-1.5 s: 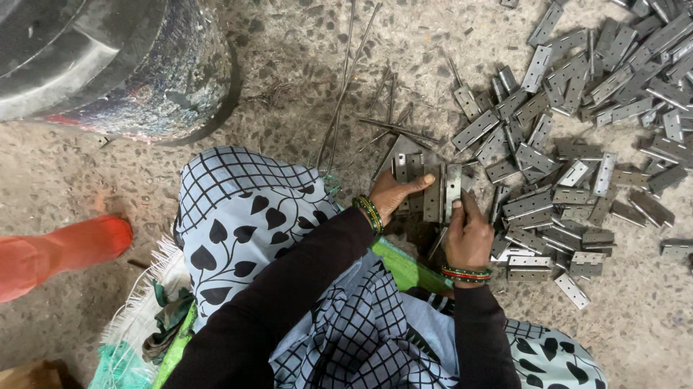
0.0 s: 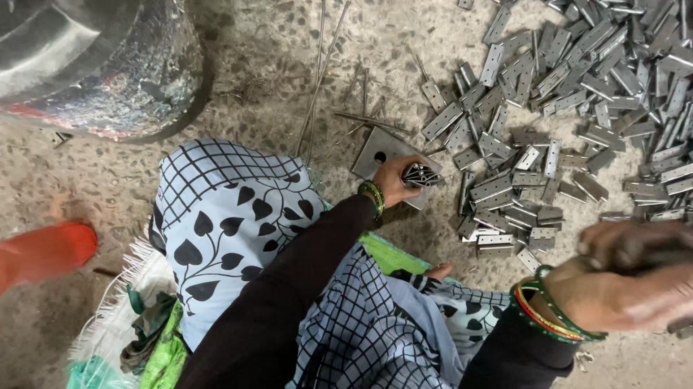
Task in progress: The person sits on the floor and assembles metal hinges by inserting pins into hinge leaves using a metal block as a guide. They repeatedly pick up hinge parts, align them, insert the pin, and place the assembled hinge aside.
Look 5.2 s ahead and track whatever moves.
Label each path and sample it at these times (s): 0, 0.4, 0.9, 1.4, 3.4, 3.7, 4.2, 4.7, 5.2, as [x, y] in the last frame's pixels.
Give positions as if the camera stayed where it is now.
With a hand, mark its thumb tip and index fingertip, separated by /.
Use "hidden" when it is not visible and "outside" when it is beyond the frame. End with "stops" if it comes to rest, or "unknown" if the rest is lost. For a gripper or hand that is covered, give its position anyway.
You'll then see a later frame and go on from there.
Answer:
metal hammer: [655, 249] [430, 198] [458, 193] [508, 181] [458, 199] stops
stack of metal hinges: [420, 175] [417, 176] [424, 178] [422, 177] outside hidden hidden hidden hidden
stack of metal hinges: hidden hidden hidden hidden [512, 197] [500, 177] [401, 195] stops
left hand: [420, 192]/[422, 173] [422, 190]/[423, 162] [422, 192]/[427, 170] [421, 189]/[425, 171] [274, 27]/outside [404, 200]/[401, 186] [395, 189]/[389, 178] [392, 181]/[388, 173] [406, 177]/[410, 182]
right hand: outside/[647, 249] [425, 226]/[416, 240] [434, 210]/[431, 217] [474, 218]/[462, 222] [507, 200]/[527, 194] [479, 182]/[493, 164] [400, 202]/[403, 197] [419, 197]/[411, 192] [497, 250]/[499, 234]

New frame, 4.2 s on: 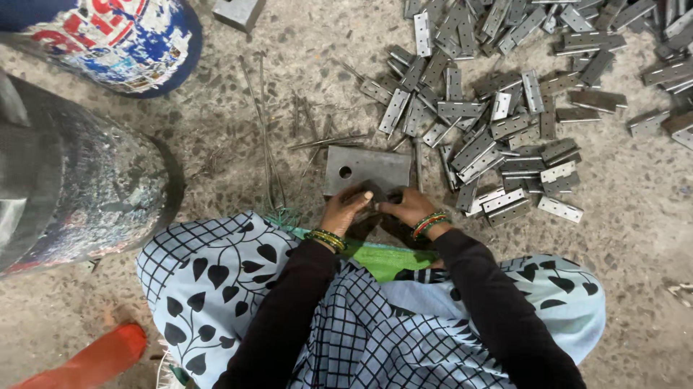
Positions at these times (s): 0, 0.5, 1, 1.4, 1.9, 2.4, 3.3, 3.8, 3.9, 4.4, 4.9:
stack of metal hinges: [377, 198] [370, 195] [359, 202] [362, 201] [353, 202] [354, 200] [350, 186] [349, 186] [347, 185] [352, 192] [348, 197]
metal hinge: hidden hidden hidden hidden hidden [459, 166] [384, 177] [377, 193] [378, 192] [381, 189] hidden
right hand: [374, 206]/[382, 198] [383, 197]/[381, 193] [507, 207]/[505, 190] [509, 213]/[518, 199] [441, 173]/[449, 163] [455, 177]/[481, 171] [392, 193]/[401, 170] [384, 205]/[384, 201] [388, 201]/[387, 196] [395, 189]/[390, 188] [438, 153]/[456, 137]

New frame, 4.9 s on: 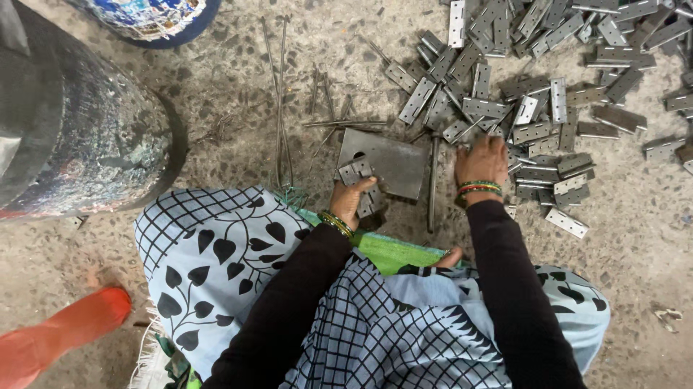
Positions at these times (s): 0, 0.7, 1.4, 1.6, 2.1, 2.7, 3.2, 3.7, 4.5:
metal hinge: [476, 140] [480, 121] [381, 175] [375, 173] [385, 171] hidden hidden hidden hidden
metal hinge: hidden [456, 170] [456, 170] [456, 170] [456, 170] [464, 169] [492, 129] [397, 172] [386, 176]
left hand: [374, 180]/[370, 172] [375, 179]/[374, 176] [377, 171]/[360, 171] [381, 177]/[372, 171] [375, 172]/[363, 162] [375, 175]/[368, 170] [382, 174]/[385, 173] [384, 175]/[368, 170] [373, 173]/[373, 175]
right hand: [458, 148]/[480, 134] [463, 145]/[485, 128] [397, 178]/[389, 187] [392, 188]/[398, 185] [408, 167]/[408, 170] [458, 169]/[483, 162] [489, 143]/[508, 131] [399, 181]/[409, 167] [407, 179]/[404, 174]

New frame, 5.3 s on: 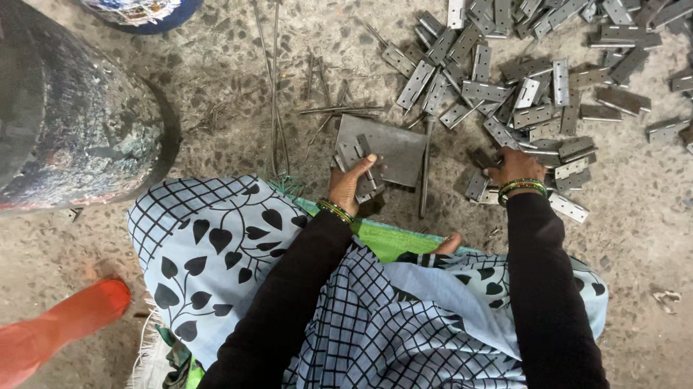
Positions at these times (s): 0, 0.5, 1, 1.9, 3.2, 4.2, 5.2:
metal hinge: [484, 161] [410, 153] [381, 157] [392, 154] hidden hidden hidden
metal hinge: [476, 185] [476, 185] [476, 185] [476, 185] [498, 117] [383, 155] hidden
left hand: [373, 159]/[367, 154] [376, 161]/[369, 157] [379, 165]/[372, 159] [376, 161]/[363, 159] [371, 151]/[362, 141] [378, 159]/[370, 148] [378, 160]/[377, 151]
right hand: [485, 171]/[497, 153] [425, 160]/[418, 135] [391, 177]/[388, 154] [403, 161]/[402, 155] [484, 145]/[503, 124] [395, 170]/[398, 163] [481, 209]/[481, 182]

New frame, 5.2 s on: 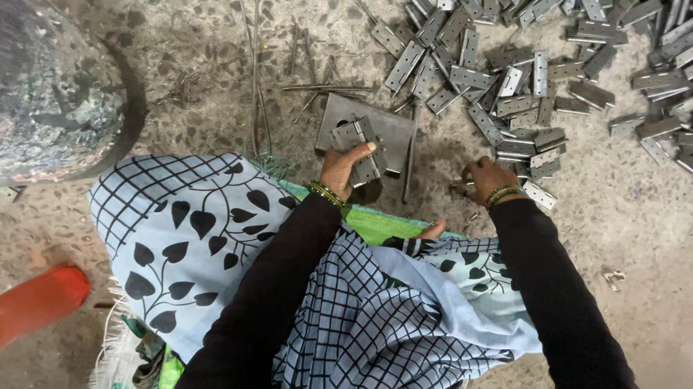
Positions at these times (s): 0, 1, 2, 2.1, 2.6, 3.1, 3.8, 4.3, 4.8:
metal hammer: [412, 151] [412, 151] [412, 151] [424, 158] [432, 144] [537, 176] [430, 140] [463, 141] [436, 132]
stack of metal hinges: [360, 149] [352, 146] [366, 147] [373, 140] [389, 145] [385, 136] [393, 138] stops
metal hinge: [466, 188] [406, 143] hidden hidden hidden hidden hidden hidden hidden
left hand: [372, 147]/[370, 138] [365, 145]/[353, 140] [385, 147]/[370, 138] [398, 154]/[381, 132] [403, 165]/[397, 131] [396, 154]/[391, 122] [398, 155]/[398, 129] stops
right hand: [469, 197]/[470, 171] [404, 127]/[409, 129] [412, 160]/[416, 152] [414, 176]/[429, 168] [428, 162]/[430, 166] [486, 189]/[481, 170] [422, 178]/[422, 192] [453, 179]/[436, 188] [439, 178]/[421, 182]

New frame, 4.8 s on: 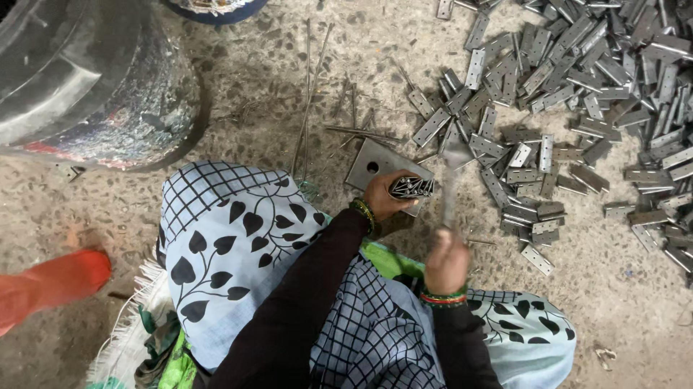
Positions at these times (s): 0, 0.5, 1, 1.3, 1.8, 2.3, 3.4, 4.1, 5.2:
metal hammer: [449, 189] [448, 194] [434, 219] stops
stack of metal hinges: [412, 188] [382, 172] hidden hidden hidden hidden hidden hidden hidden
metal hinge: hidden hidden hidden hidden hidden [503, 221] [462, 177] [387, 203] [378, 207]
left hand: [415, 203]/[416, 181] [379, 167]/[380, 160] [150, 110]/[120, 88] [92, 133]/[56, 112] [385, 211]/[392, 193] [388, 213]/[387, 201] [393, 211]/[393, 200] [383, 203]/[376, 193] [385, 194]/[387, 192]
right hand: [448, 229]/[431, 230] [457, 225]/[464, 229] [546, 217]/[556, 227] [543, 217]/[567, 233] [540, 227]/[548, 231] [502, 231]/[513, 219] [453, 189]/[463, 167] [396, 219]/[397, 210] [483, 203]/[500, 190]

